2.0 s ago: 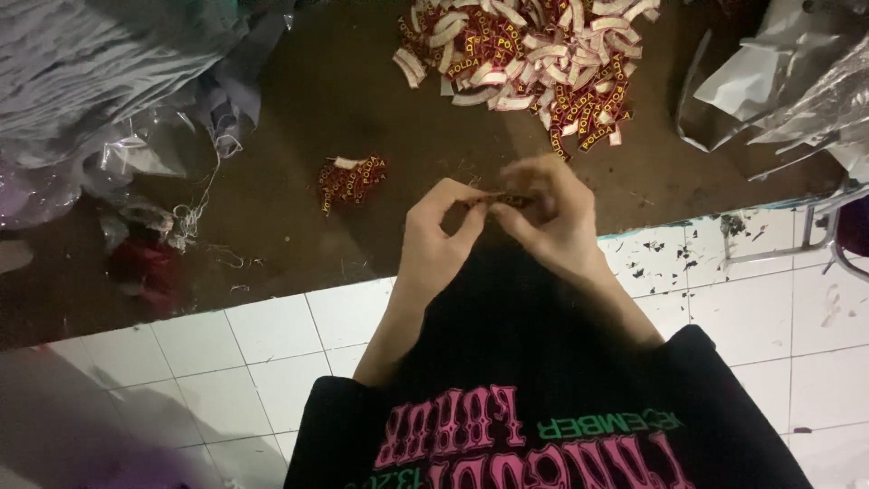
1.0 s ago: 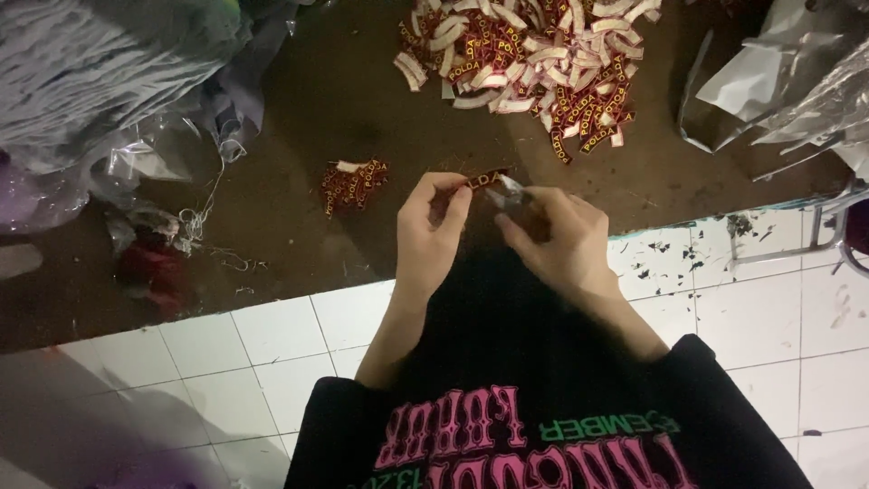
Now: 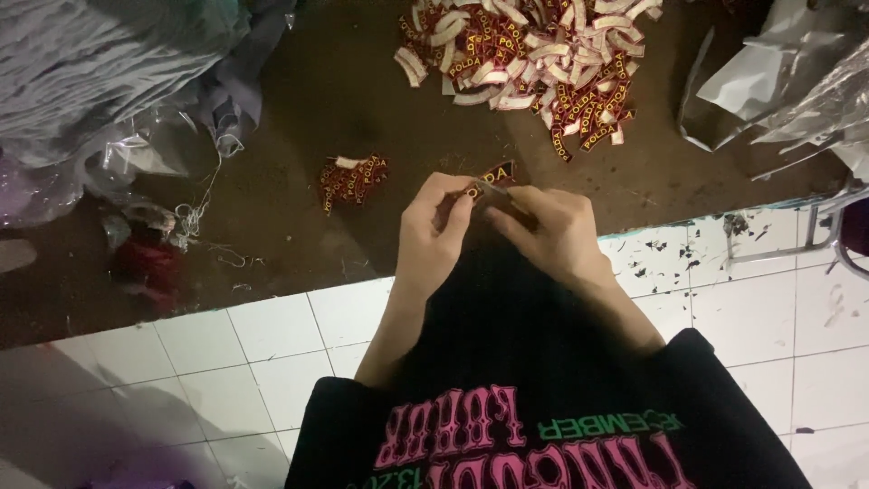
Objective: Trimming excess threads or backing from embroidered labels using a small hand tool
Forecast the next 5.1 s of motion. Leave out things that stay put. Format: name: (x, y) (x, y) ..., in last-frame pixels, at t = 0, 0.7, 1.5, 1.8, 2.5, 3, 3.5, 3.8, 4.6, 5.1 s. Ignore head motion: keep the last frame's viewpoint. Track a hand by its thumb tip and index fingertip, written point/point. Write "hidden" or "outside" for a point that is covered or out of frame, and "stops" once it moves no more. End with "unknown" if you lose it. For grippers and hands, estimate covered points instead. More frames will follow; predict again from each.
small metal thread snips: (505, 200) (505, 195) (496, 199) (498, 199) (493, 199) (493, 200) (508, 184) (529, 180) (510, 195) (503, 196)
left hand: (469, 193)/(479, 189) (467, 193)/(471, 187) (467, 193)/(471, 189) (466, 192)/(470, 190) (459, 187)/(469, 188) (455, 190)/(471, 187) (447, 185)/(463, 182) (488, 201)/(486, 190) (471, 189)/(474, 188) (463, 185)/(471, 185)
right hand: (494, 217)/(504, 202) (490, 216)/(510, 197) (484, 215)/(497, 200) (486, 213)/(500, 198) (484, 217)/(494, 199) (487, 221)/(496, 194) (501, 208)/(513, 183) (504, 190)/(507, 180) (500, 221)/(516, 198) (495, 220)/(512, 192)

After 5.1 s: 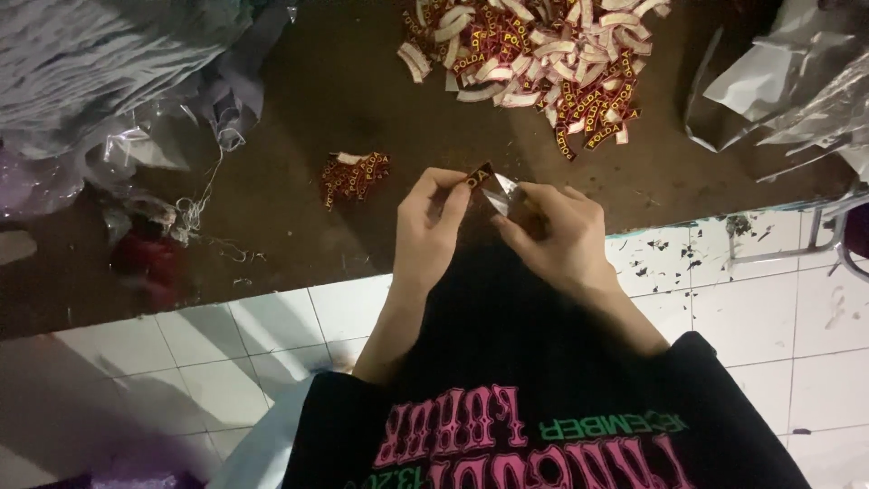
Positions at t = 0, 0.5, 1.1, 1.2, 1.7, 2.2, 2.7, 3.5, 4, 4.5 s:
maroon embroidered POLDA label: (472, 182) (473, 184) (479, 187) (478, 188) (467, 178) (470, 185) (458, 177) (464, 193) (485, 183) (478, 162)
small metal thread snips: (506, 196) (508, 195) (499, 195) (496, 192) (533, 195) (494, 187) (499, 191) (498, 193) (537, 147) (512, 183)
left hand: (466, 185)/(474, 185) (466, 189)/(476, 190) (478, 195)/(482, 188) (484, 193)/(484, 188) (461, 183)/(467, 179) (472, 197)/(473, 186) (450, 183)/(458, 182) (459, 197)/(466, 190) (466, 199)/(475, 196) (449, 178)/(463, 176)
right hand: (498, 220)/(516, 192) (499, 220)/(518, 193) (498, 189)/(503, 190) (494, 196)/(505, 188) (507, 199)/(515, 189) (491, 188)/(494, 187) (484, 216)/(508, 190) (494, 209)/(505, 194) (510, 168)/(512, 178) (502, 211)/(523, 195)

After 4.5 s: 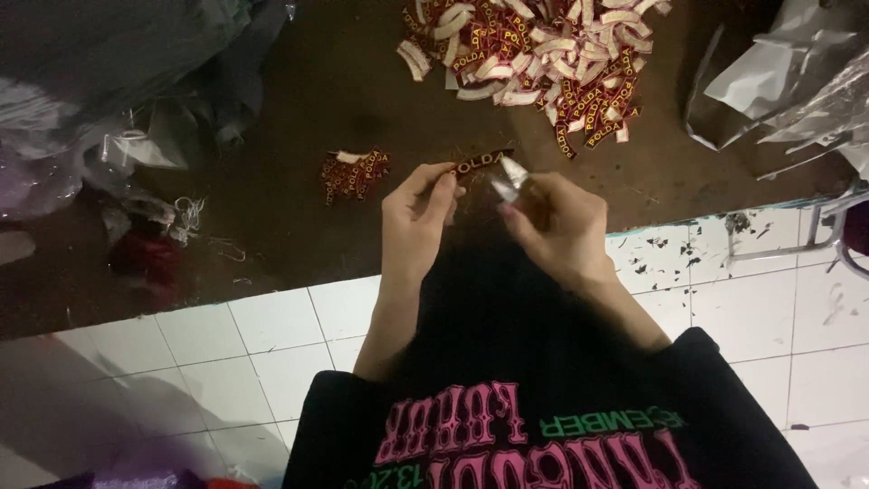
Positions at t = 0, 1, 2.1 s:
small metal thread snips: (512, 182) (513, 193) (492, 181)
left hand: (449, 178)/(463, 176) (467, 188)/(472, 179) (446, 183)/(452, 176)
right hand: (503, 210)/(523, 194) (490, 189)/(497, 172) (489, 201)/(502, 187)

